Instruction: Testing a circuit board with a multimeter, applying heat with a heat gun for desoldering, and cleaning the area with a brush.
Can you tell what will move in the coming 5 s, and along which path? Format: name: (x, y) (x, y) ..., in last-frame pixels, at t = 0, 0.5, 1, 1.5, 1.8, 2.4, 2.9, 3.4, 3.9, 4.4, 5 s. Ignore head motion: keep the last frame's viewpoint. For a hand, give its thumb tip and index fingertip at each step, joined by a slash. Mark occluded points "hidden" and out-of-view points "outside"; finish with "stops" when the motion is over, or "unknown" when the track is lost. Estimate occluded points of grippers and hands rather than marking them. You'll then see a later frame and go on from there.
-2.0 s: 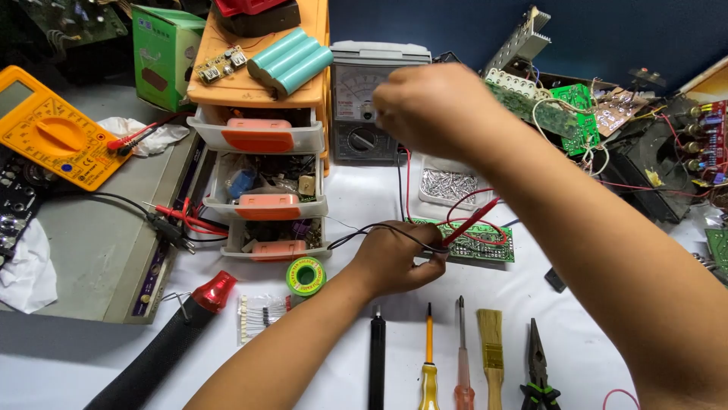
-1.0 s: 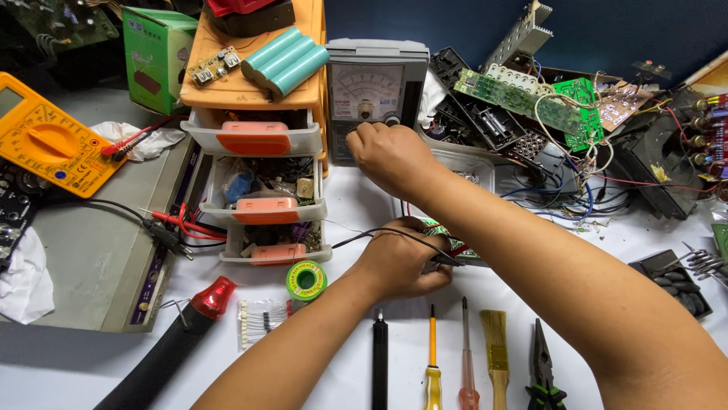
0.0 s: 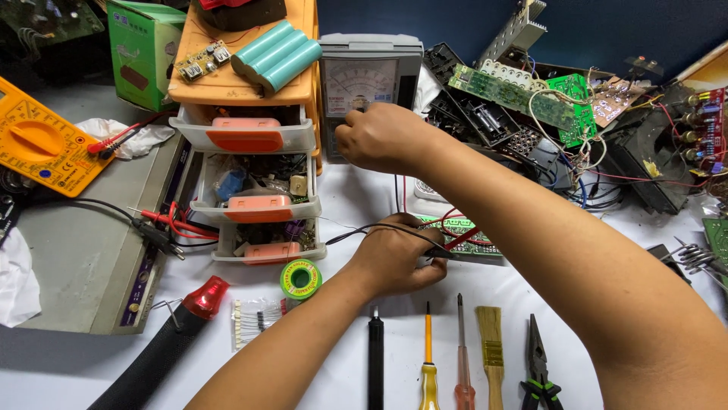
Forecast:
red multimeter probe: (462, 238) (464, 237) (470, 234) (467, 236) (467, 236) (467, 235) (466, 235) (470, 230) (465, 217) (470, 206) (583, 218)
black multimeter probe: (438, 253) (438, 252) (441, 252) (439, 254) (437, 253) (437, 252) (436, 251) (436, 250) (429, 237) (419, 233) (405, 211)
left hand: (441, 262)/(437, 247) (438, 260)/(439, 246) (439, 259)/(438, 246) (440, 261)/(438, 248) (438, 263)/(438, 251) (438, 262)/(437, 250) (439, 260)/(436, 248) (438, 261)/(437, 247) (441, 246)/(438, 242) (443, 245)/(437, 232) (417, 212)/(431, 204)
right hand: (352, 138)/(358, 142) (354, 139)/(345, 135) (356, 147)/(351, 140) (353, 143)/(350, 140) (349, 142)/(353, 141) (353, 138)/(350, 137) (353, 148)/(347, 142) (367, 113)/(353, 119) (573, 63)/(566, 79) (463, 199)/(452, 211) (576, 216)/(560, 207)

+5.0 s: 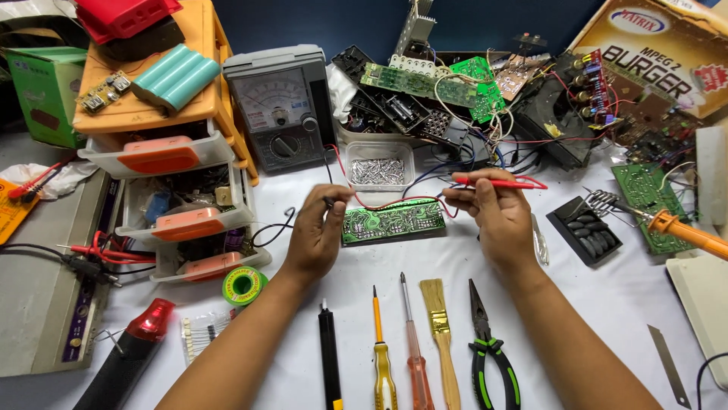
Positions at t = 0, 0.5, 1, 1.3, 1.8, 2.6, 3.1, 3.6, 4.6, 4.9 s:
red multimeter probe: (491, 182) (478, 205) stops
black multimeter probe: (329, 203) (338, 199) (344, 198) stops
left hand: (338, 202)/(353, 192) (359, 207)/(361, 185) (361, 201)/(362, 194) (358, 199)/(361, 193) (360, 201)/(361, 196) stops
right hand: (484, 182)/(471, 176) (468, 204)/(455, 197) (466, 204)/(452, 198) (467, 205)/(454, 200) (467, 205)/(453, 200) (467, 204)/(454, 198) (467, 204)/(453, 199) (463, 205)/(451, 199) stops

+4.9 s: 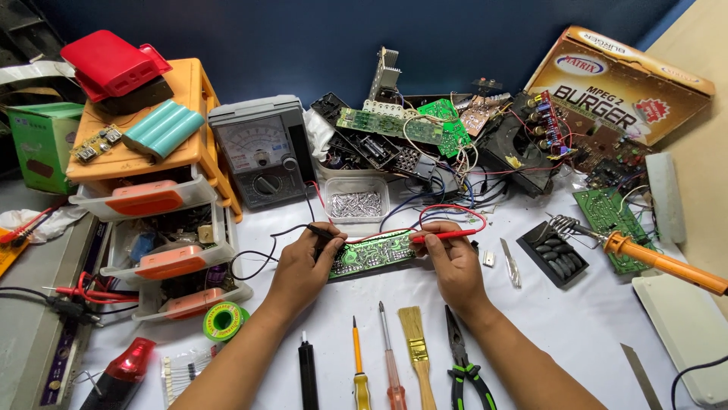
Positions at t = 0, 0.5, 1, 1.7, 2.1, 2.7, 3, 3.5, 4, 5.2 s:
red multimeter probe: (444, 236) (439, 239) (429, 243) (421, 246) (420, 247) (419, 246) (421, 247) (420, 248) (419, 248) (433, 237)
right hand: (431, 236)/(422, 229) (424, 241)/(417, 234) (411, 244)/(404, 238) (405, 251)/(397, 242) (401, 252)/(395, 244) (404, 247)/(396, 243) (404, 250)/(397, 246) (403, 250)/(395, 247) (403, 250)/(396, 246) (414, 238)/(408, 237)

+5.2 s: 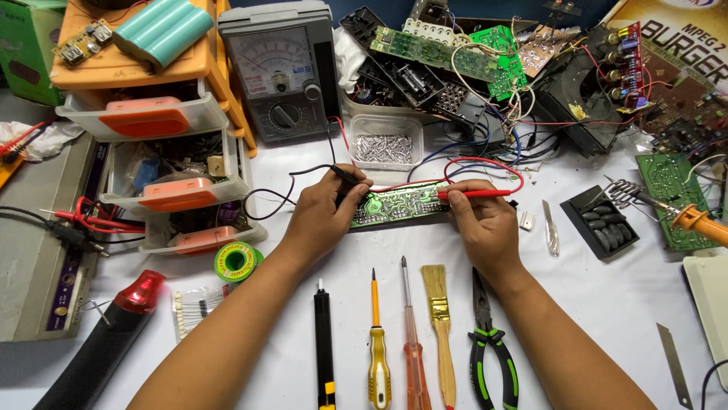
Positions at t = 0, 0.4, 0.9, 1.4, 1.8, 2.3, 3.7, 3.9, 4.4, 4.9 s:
red multimeter probe: (473, 194) (473, 191) (466, 195) (464, 196) (461, 198) stops
right hand: (451, 192)/(443, 191) (454, 191)/(447, 191) (453, 195)/(444, 196) (452, 195)/(443, 197) (446, 198)/(438, 197) (439, 204)/(433, 198) stops

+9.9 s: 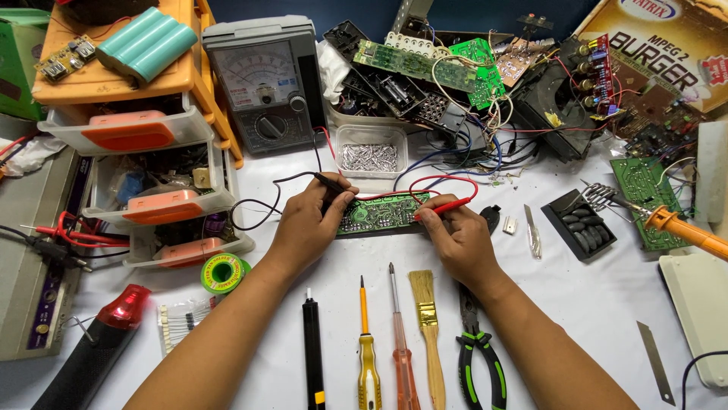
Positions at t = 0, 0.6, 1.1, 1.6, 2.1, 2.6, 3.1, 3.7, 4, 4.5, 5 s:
red multimeter probe: (444, 207) (443, 208) (443, 208) (450, 199) (438, 205) (434, 207) (433, 208) (433, 209) (433, 208) (449, 200) (464, 193)
right hand: (427, 211)/(419, 208) (426, 210)/(419, 208) (425, 211)/(418, 209) (430, 199)/(424, 197) (417, 205)/(412, 201) (415, 206)/(409, 202) (414, 208)/(409, 203) (413, 208)/(409, 202) (413, 209)/(409, 204) (432, 197)/(425, 193) (445, 192)/(439, 189)

